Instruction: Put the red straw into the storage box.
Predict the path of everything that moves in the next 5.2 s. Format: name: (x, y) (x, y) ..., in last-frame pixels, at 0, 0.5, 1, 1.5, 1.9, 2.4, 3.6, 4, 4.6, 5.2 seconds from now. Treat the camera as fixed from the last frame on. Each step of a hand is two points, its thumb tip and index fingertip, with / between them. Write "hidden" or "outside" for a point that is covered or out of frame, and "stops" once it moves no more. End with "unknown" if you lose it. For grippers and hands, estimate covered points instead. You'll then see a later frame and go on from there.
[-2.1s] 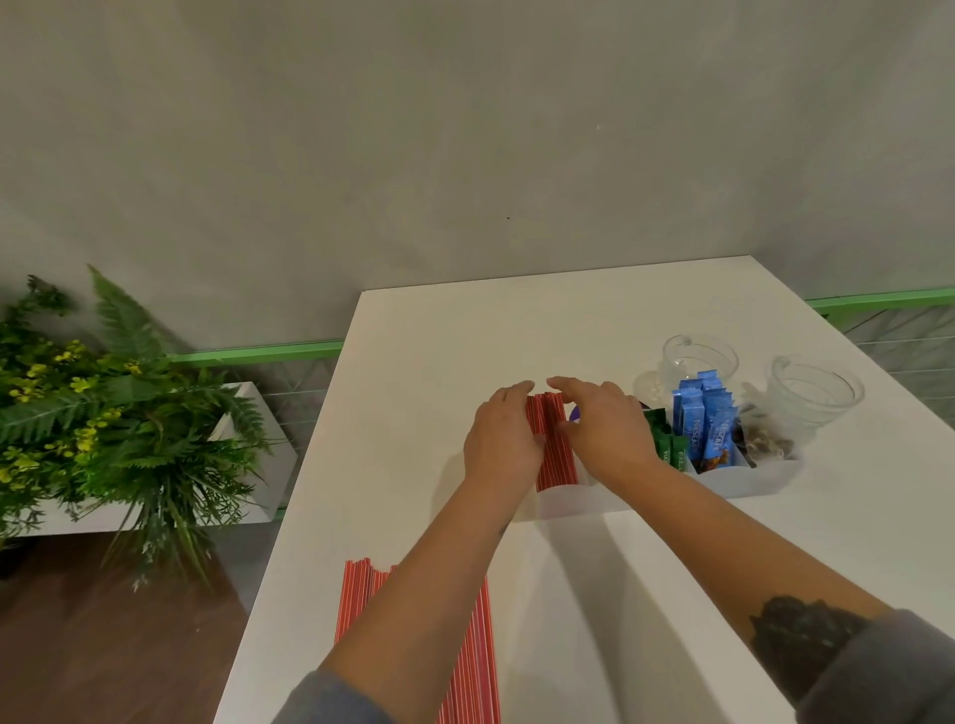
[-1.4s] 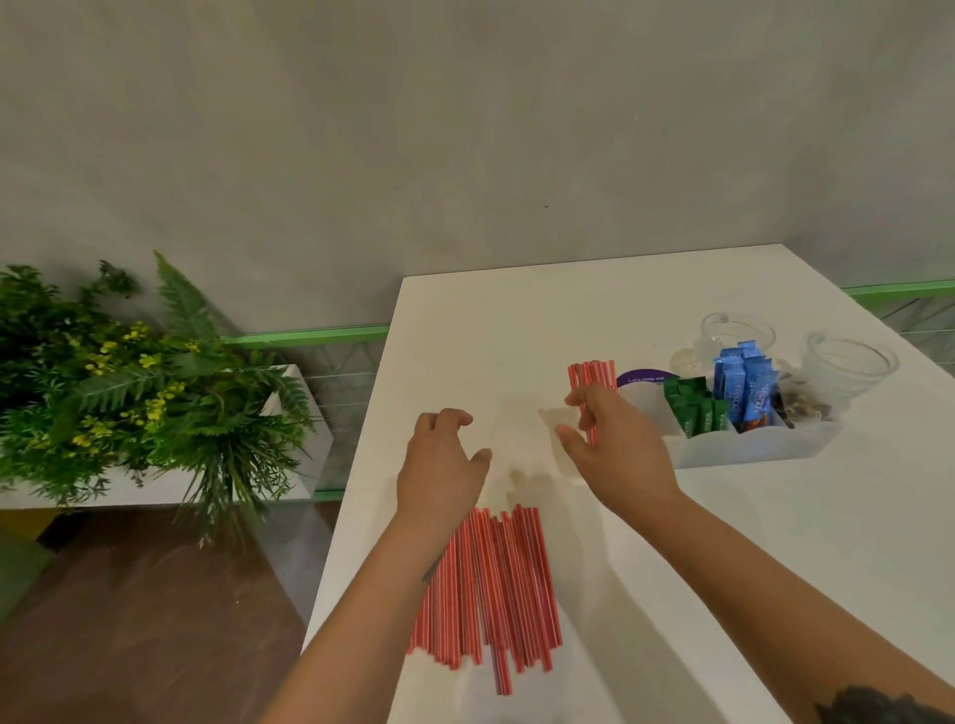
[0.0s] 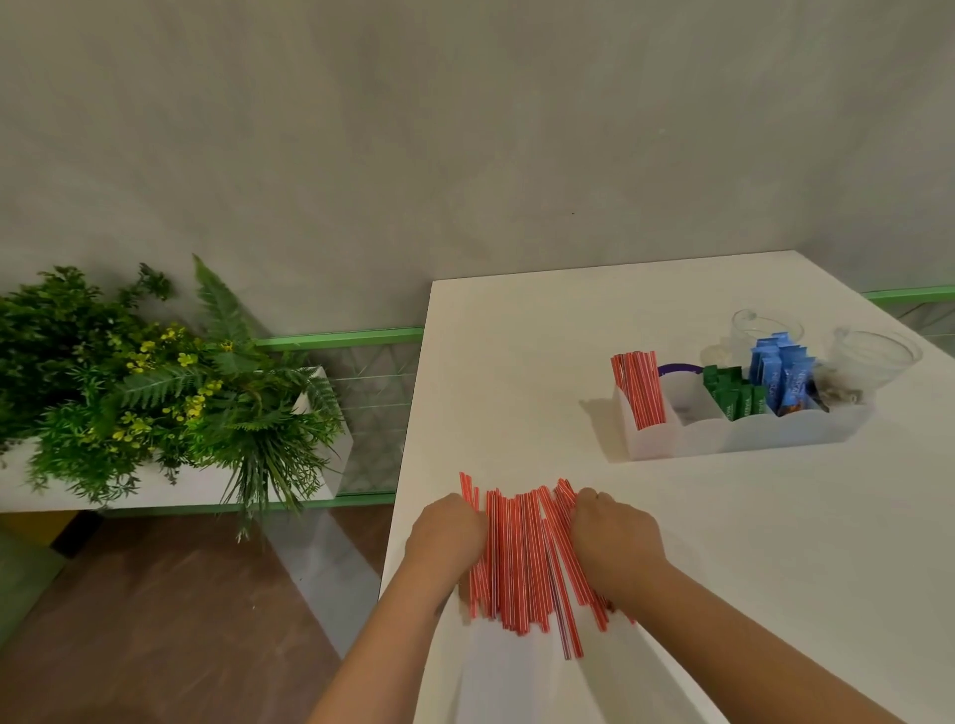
bunch of red straws: hidden (537, 498) (569, 489) (614, 456) (640, 434) (662, 406) (647, 391) (644, 390) (644, 390) hidden
left hand: (471, 514)/(471, 534) (510, 469)/(529, 473) (553, 452)/(577, 460) (617, 455)/(644, 453) (642, 444)/(665, 440) (657, 414)/(686, 410) (648, 391)/(632, 374) (642, 383)/(606, 336) (628, 376)/(604, 327) (538, 440)/(520, 413)
right hand: (584, 514)/(582, 513) (545, 454)/(547, 482) (558, 456)/(563, 493) (605, 443)/(629, 427) (647, 404)/(620, 396) (659, 385)/(645, 371) (648, 365)/(641, 352) (650, 367)/(649, 338) (642, 366)/(639, 327) (599, 418)/(601, 401)

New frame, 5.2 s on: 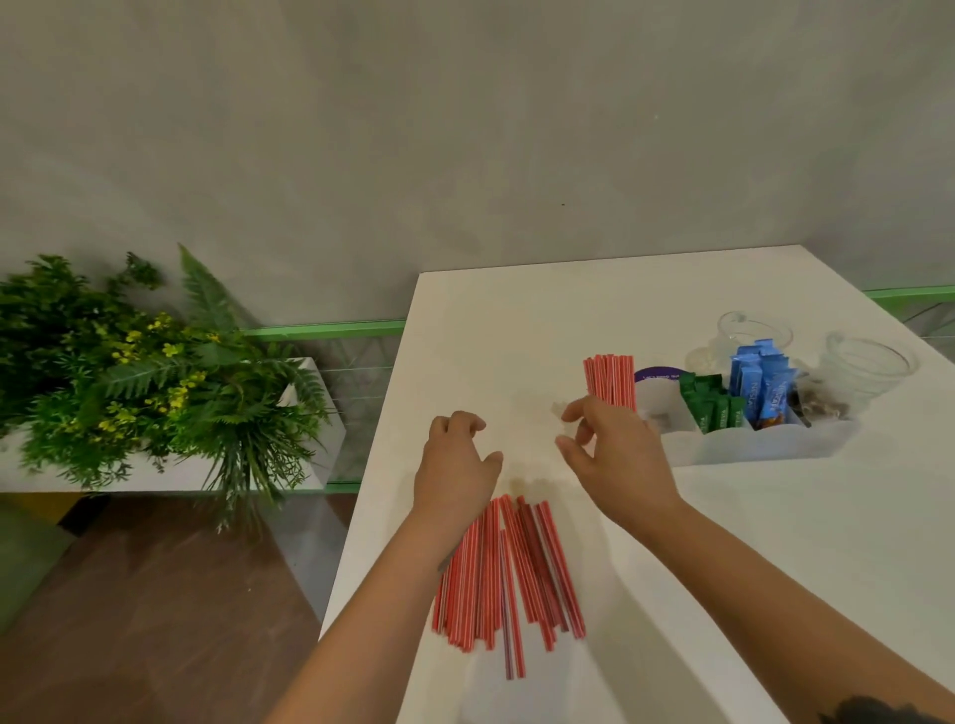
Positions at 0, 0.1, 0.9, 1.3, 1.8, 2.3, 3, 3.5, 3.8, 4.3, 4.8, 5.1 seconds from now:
bunch of red straws: hidden hidden hidden (450, 539) (474, 502) (523, 493) (630, 503) (659, 433) (648, 355) (625, 391) (622, 396) (617, 397)
left hand: (498, 449)/(482, 419) (488, 468)/(469, 439) (474, 538)/(446, 540) (446, 519)/(447, 534) (473, 476)/(484, 491) (520, 468)/(540, 480) (627, 488)/(649, 503) (646, 436)/(683, 438) (639, 354)/(646, 357) (629, 398)/(620, 387) (619, 394)/(595, 370) (613, 388)/(580, 345)
right hand: (557, 430)/(561, 411) (539, 459)/(547, 441) (538, 532)/(539, 516) (542, 521)/(546, 527) (501, 479)/(508, 503) (531, 483)/(534, 501) (629, 466)/(603, 431) (649, 412)/(643, 405) (637, 328)/(639, 325) (615, 380)/(618, 370) (615, 377)/(617, 354) (616, 374)/(615, 352)

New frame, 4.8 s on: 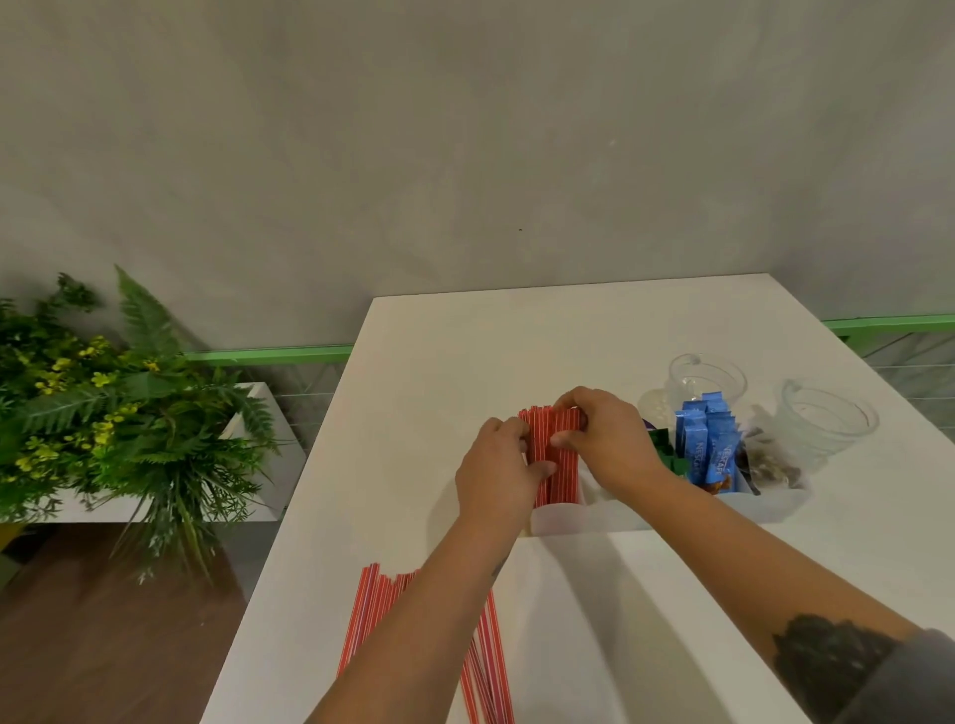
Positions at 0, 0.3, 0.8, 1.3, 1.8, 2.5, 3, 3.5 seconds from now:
bunch of red straws: hidden hidden hidden hidden hidden (353, 651) (337, 639) (335, 628)
left hand: (553, 453)/(530, 424) (546, 446)/(513, 396) (541, 446)/(520, 386) (452, 473)/(445, 436) (382, 586)/(355, 554) (358, 615)/(341, 646) (344, 609)/(330, 633) (327, 608)/(350, 610)
right hand: (550, 434)/(553, 407) (550, 430)/(551, 405) (552, 433)/(550, 382) (525, 452)/(528, 426) (416, 578)/(431, 559) (386, 628)/(408, 647) (374, 629)/(410, 624) (423, 633)/(412, 646)

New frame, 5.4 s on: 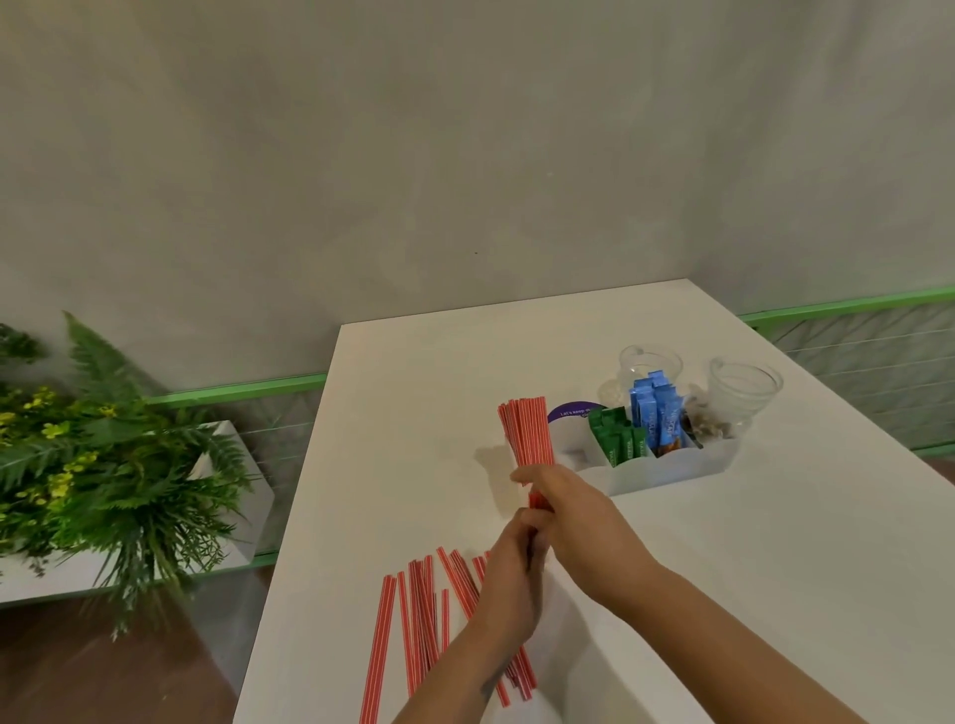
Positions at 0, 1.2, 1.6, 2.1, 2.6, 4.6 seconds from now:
bunch of red straws: (537, 515) (537, 436) (538, 437) (533, 437) hidden hidden
left hand: (541, 524)/(565, 524) (533, 448)/(522, 431) (523, 443)/(517, 422) (519, 440)/(498, 405) (525, 442)/(498, 385) (382, 604)/(376, 591)
right hand: (534, 499)/(507, 470) (528, 419)/(531, 405) (535, 417)/(527, 395) (539, 409)/(527, 388) (537, 417)/(522, 380) (466, 574)/(474, 547)

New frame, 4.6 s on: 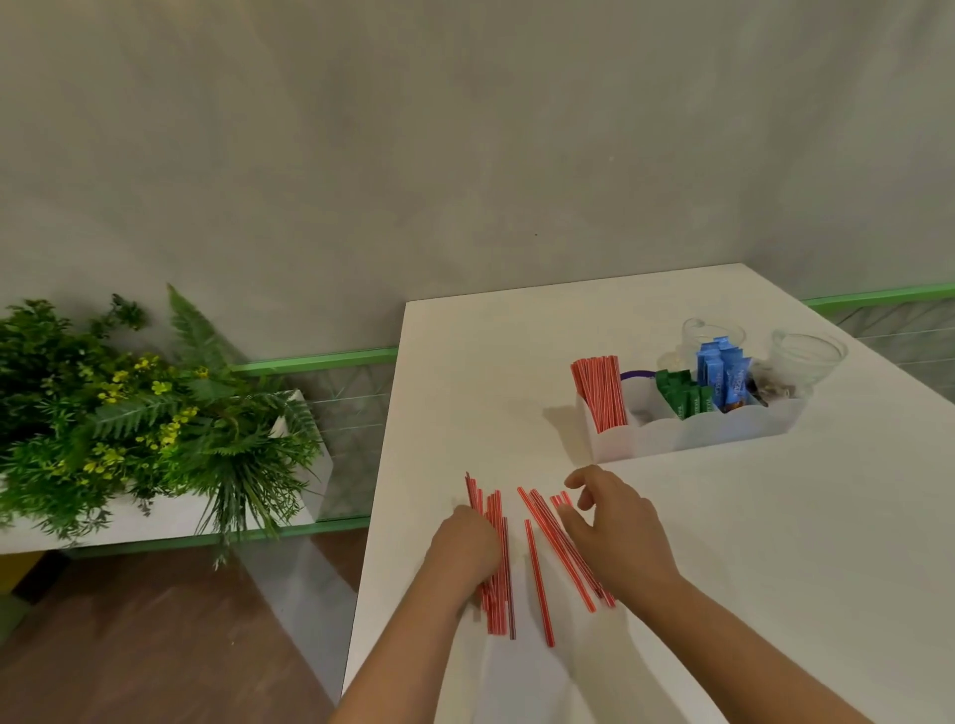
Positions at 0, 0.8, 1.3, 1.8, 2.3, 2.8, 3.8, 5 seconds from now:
bunch of red straws: (483, 545) (453, 524) (496, 532) (556, 503) (634, 459) (644, 469) (613, 388) hidden
left hand: (475, 527)/(464, 520) (455, 557)/(461, 540) (482, 524)/(507, 529) (543, 479)/(573, 482) (635, 445)/(664, 431) (648, 482)/(663, 471) (614, 402)/(603, 395) (557, 384)/(536, 378)
right hand: (558, 494)/(563, 476) (513, 540)/(513, 532) (503, 504)/(510, 520) (560, 477)/(556, 496) (622, 408)/(619, 361) (644, 444)/(615, 427) (603, 380)/(604, 364) (608, 364)/(608, 341)

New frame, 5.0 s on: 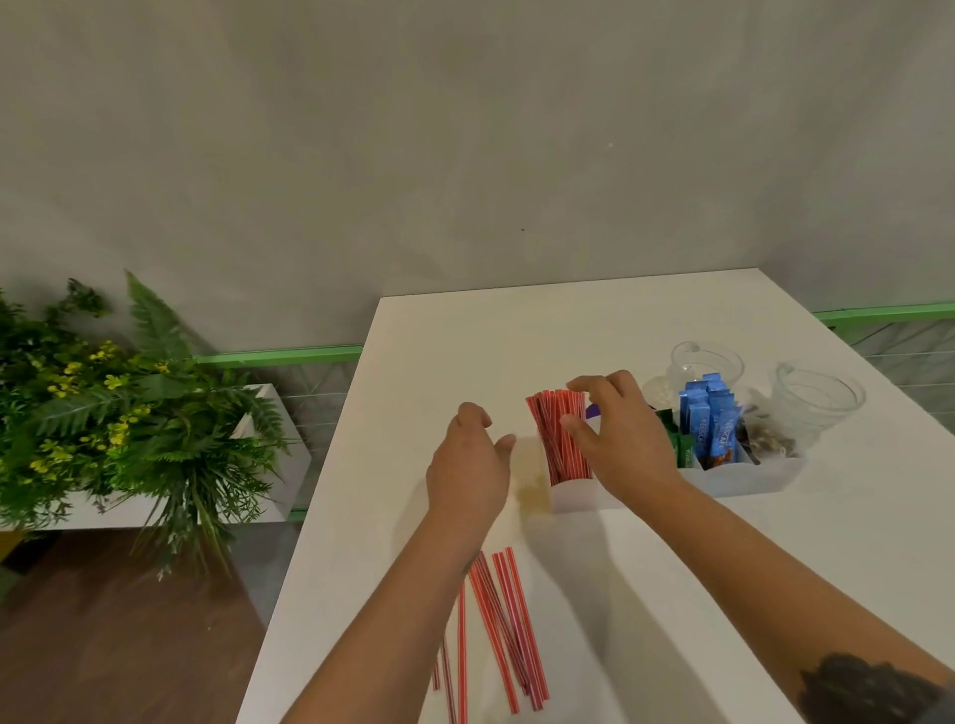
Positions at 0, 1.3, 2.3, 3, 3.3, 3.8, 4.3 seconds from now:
bunch of red straws: (509, 627) (483, 611) (502, 622) (461, 588) (457, 591) (471, 542) (504, 569)
left hand: (506, 427)/(483, 416) (408, 602)/(408, 580) (413, 593)/(425, 575) (464, 576)/(498, 586) (474, 563)/(508, 574) (518, 515)/(540, 515) (505, 549)/(525, 586)
right hand: (566, 408)/(570, 379) (506, 604)/(513, 578) (507, 596)/(510, 610) (479, 591)/(490, 576) (476, 591)/(483, 556) (465, 493)/(480, 421) (510, 537)/(488, 527)

